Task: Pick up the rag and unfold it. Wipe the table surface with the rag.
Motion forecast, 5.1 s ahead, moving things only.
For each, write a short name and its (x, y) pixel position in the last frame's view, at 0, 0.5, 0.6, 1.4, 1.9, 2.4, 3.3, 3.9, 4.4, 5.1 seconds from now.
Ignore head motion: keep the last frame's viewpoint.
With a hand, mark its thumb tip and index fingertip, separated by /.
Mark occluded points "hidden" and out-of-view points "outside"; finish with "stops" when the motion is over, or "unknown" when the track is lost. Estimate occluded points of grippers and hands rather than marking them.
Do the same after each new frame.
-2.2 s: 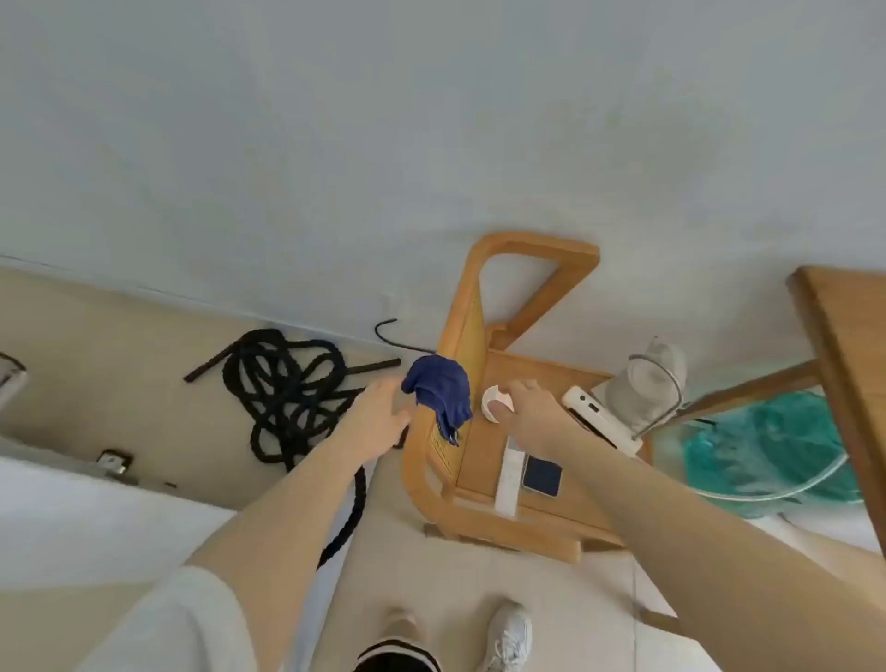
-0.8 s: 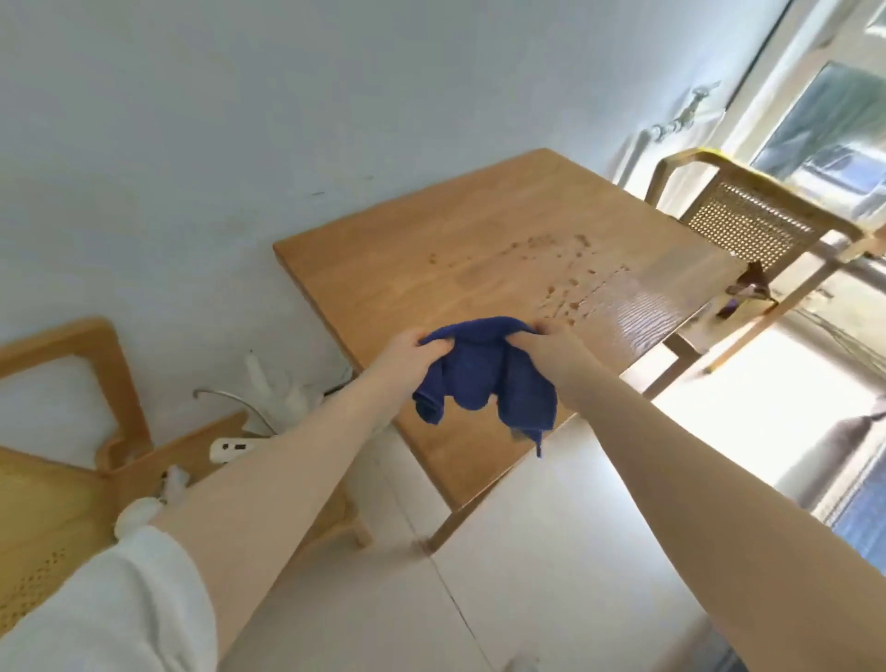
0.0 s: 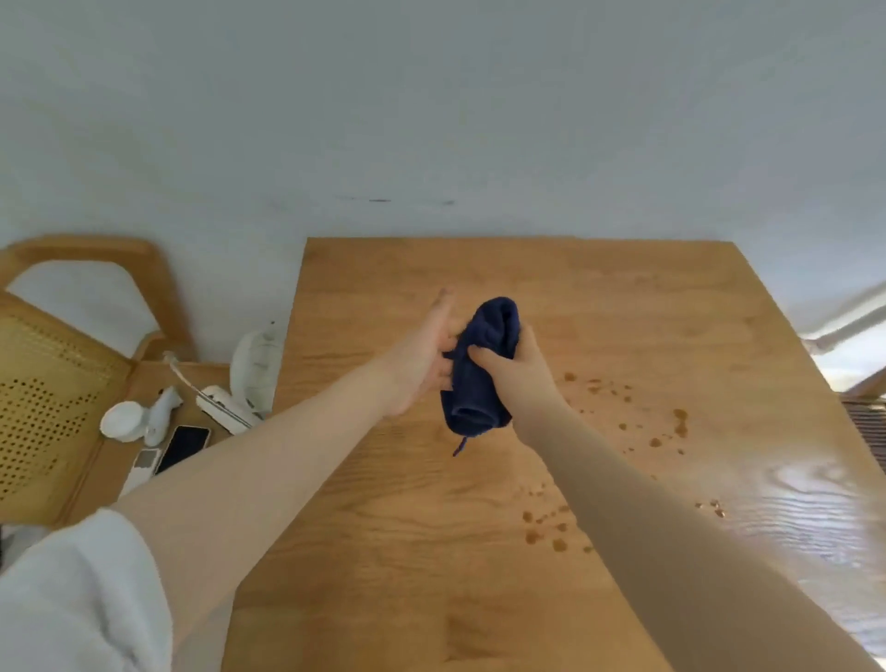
blue rag: (480, 367) (360, 290) (345, 322) (347, 277) (358, 274) (381, 280) (417, 269) (453, 286) (465, 277) (493, 291)
left hand: (457, 289)/(498, 333) (326, 356)/(308, 319) (338, 365)/(299, 316) (346, 389)/(299, 306) (347, 388)/(300, 306) (349, 389)/(300, 306) (365, 381)/(348, 306) (433, 377)/(386, 303) (435, 379)/(400, 302) (436, 378)/(403, 300)
right hand: (470, 344)/(486, 318) (345, 326)/(334, 274) (325, 331)/(325, 285) (315, 302)/(315, 274) (326, 284)/(325, 264) (360, 298)/(347, 281) (392, 283)/(383, 262) (432, 307)/(415, 286) (443, 296)/(428, 276) (472, 310)/(457, 290)

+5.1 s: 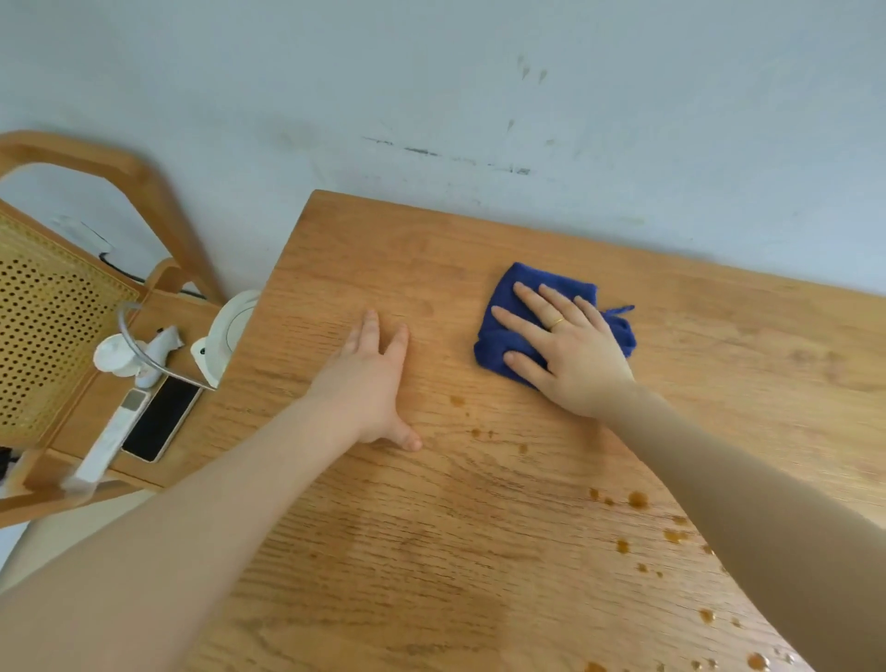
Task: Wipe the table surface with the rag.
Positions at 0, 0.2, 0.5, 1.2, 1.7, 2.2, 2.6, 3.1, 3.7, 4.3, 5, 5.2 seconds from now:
blue rag: (548, 326) (574, 269) (564, 320) (581, 334) (625, 344) (672, 352) (675, 289) (693, 289) (712, 297) (735, 301) (799, 345) (816, 391)
left hand: (427, 446)/(410, 311) (429, 444)/(451, 314) (458, 458)/(463, 315) (457, 459)/(466, 313) (496, 435)/(494, 333) (595, 489)/(558, 352) (591, 488)/(555, 348) (593, 482)/(558, 346) (595, 486)/(560, 346) (587, 475)/(596, 357) (804, 511)/(714, 383) (812, 512)/(707, 379)
right hand: (508, 351)/(495, 308) (528, 274)/(527, 242) (520, 338)/(513, 302) (540, 360)/(533, 314) (591, 379)/(563, 325) (634, 384)/(611, 329) (627, 293)/(629, 254) (648, 282)/(654, 248) (662, 297)/(664, 263) (692, 305)/(685, 269) (759, 363)/(737, 319) (787, 419)/(738, 367)

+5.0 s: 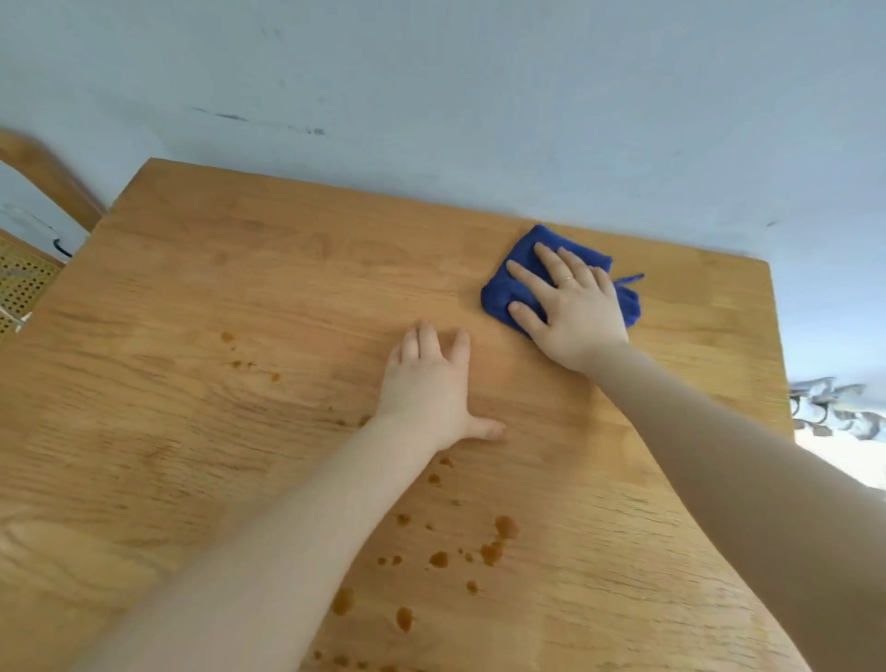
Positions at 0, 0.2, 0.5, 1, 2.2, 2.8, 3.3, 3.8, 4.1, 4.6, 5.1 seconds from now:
blue rag: (555, 284) (558, 323) (578, 270) (610, 266) (632, 282) (674, 280) (700, 284) (727, 290) (734, 383) (727, 419) (728, 440)
left hand: (514, 427)/(461, 317) (536, 432)/(465, 316) (533, 436)/(459, 319) (532, 434)/(458, 316) (537, 434)/(456, 316) (537, 424)/(519, 322) (647, 460)/(589, 339) (649, 459)/(589, 337) (650, 462)/(589, 338) (643, 458)/(591, 353) (579, 575)/(551, 429)
right hand: (511, 300)/(512, 263) (519, 347)/(504, 307) (532, 284)/(533, 249) (562, 269)/(571, 236) (585, 277)/(599, 247) (628, 283)/(632, 249) (654, 289)/(651, 256) (700, 300)/(685, 265) (707, 407)/(682, 362) (702, 446)/(674, 403) (690, 466)/(658, 412)

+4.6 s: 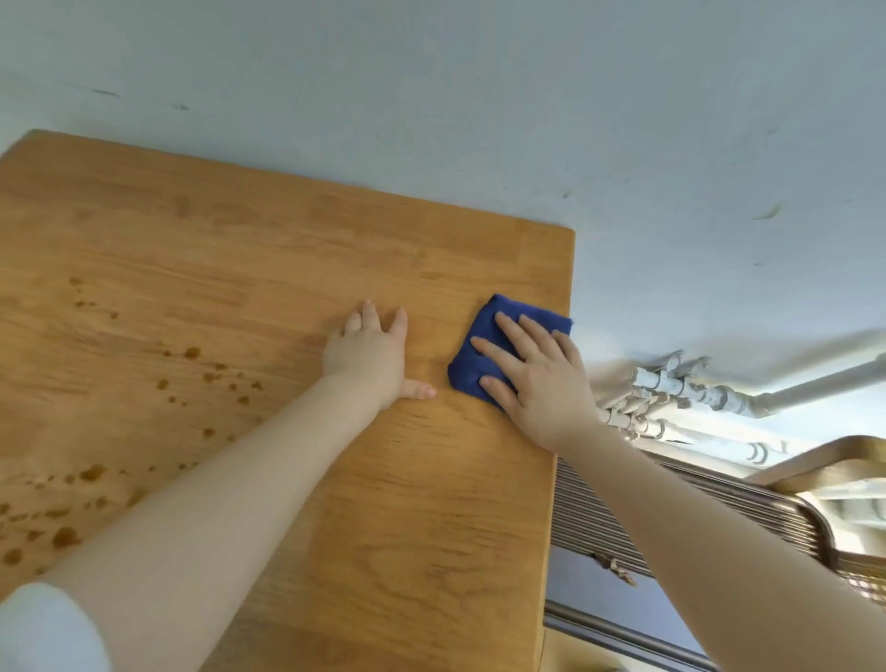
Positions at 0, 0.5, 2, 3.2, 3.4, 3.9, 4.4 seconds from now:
blue rag: (512, 353) (506, 368) (424, 347) (378, 315) (355, 336) (346, 322) (347, 314)
left hand: (439, 386)/(405, 298) (364, 481)/(354, 358) (331, 449)/(345, 347) (216, 445)/(248, 301) (218, 445)/(223, 307) stops
right hand: (483, 373)/(479, 344) (466, 387)/(459, 349) (375, 354)/(392, 320) (333, 323)/(346, 292) (310, 351)/(321, 317) (302, 341)/(308, 306) (301, 327)/(311, 292)

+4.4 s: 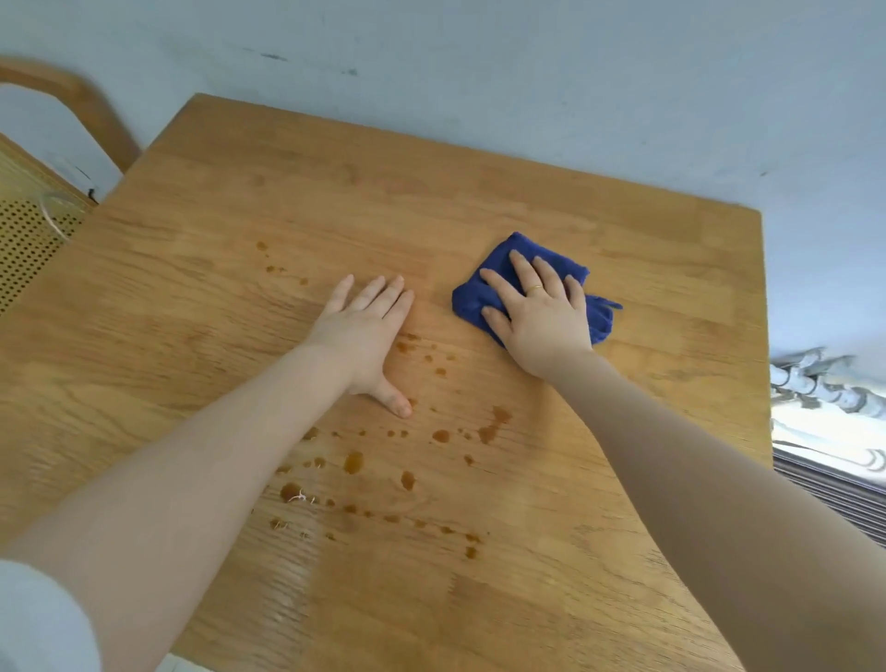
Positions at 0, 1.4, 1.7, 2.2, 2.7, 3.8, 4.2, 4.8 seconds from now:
blue rag: (529, 292) (411, 329) (424, 286) (414, 246) (401, 245) (338, 238) (291, 253) (291, 223)
left hand: (415, 412)/(410, 278) (320, 375)/(307, 259) (320, 376)/(307, 259) (323, 375)/(306, 260) (320, 377)/(307, 261) (197, 334)/(205, 224) stops
right hand: (485, 304)/(487, 268) (367, 344)/(377, 306) (378, 296)/(391, 261) (372, 255)/(377, 227) (355, 249)/(366, 221) (294, 241)/(310, 214) (245, 259)/(268, 232) (246, 236)/(256, 209)

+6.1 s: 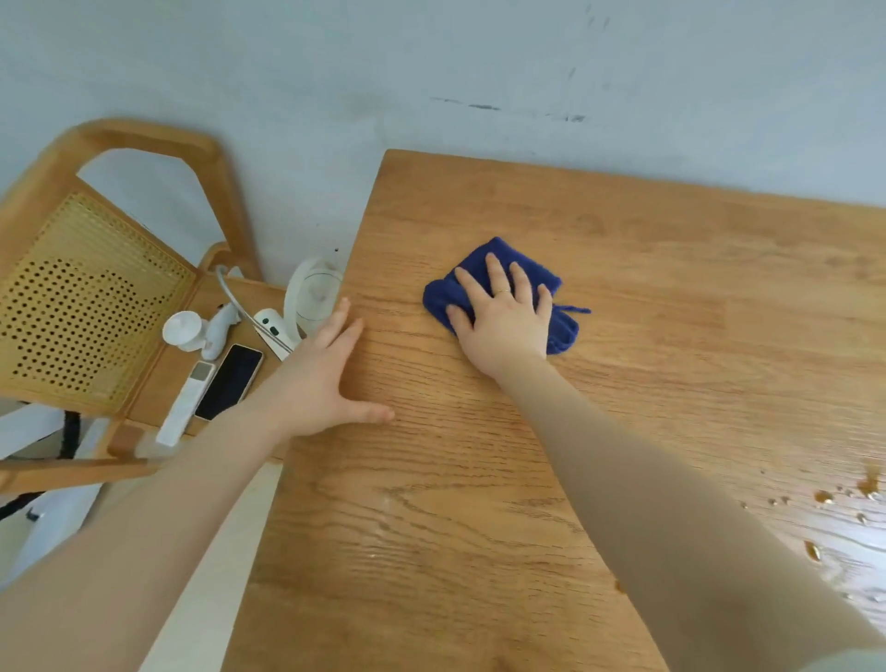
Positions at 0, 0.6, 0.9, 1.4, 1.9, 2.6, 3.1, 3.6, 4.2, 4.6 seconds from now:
blue rag: (498, 298) (444, 278) (402, 307) (355, 359) (383, 406) (419, 400) (435, 433) (488, 470) (552, 472) (557, 397)
left hand: (402, 417)/(364, 308) (372, 431)/(341, 309) (360, 413)/(334, 309) (281, 366)/(289, 321) (326, 483)/(313, 373) (334, 487)/(324, 364) (336, 492)/(326, 366) (396, 494)/(378, 392) (483, 524)/(438, 402) (481, 530)/(438, 408)
right hand: (450, 305)/(458, 270) (397, 288)/(404, 255) (362, 320)/(355, 286) (313, 392)/(310, 369) (345, 442)/(335, 407) (382, 433)/(373, 392) (395, 472)/(384, 422) (444, 518)/(425, 453) (513, 521)/(487, 456) (514, 422)/(503, 375)

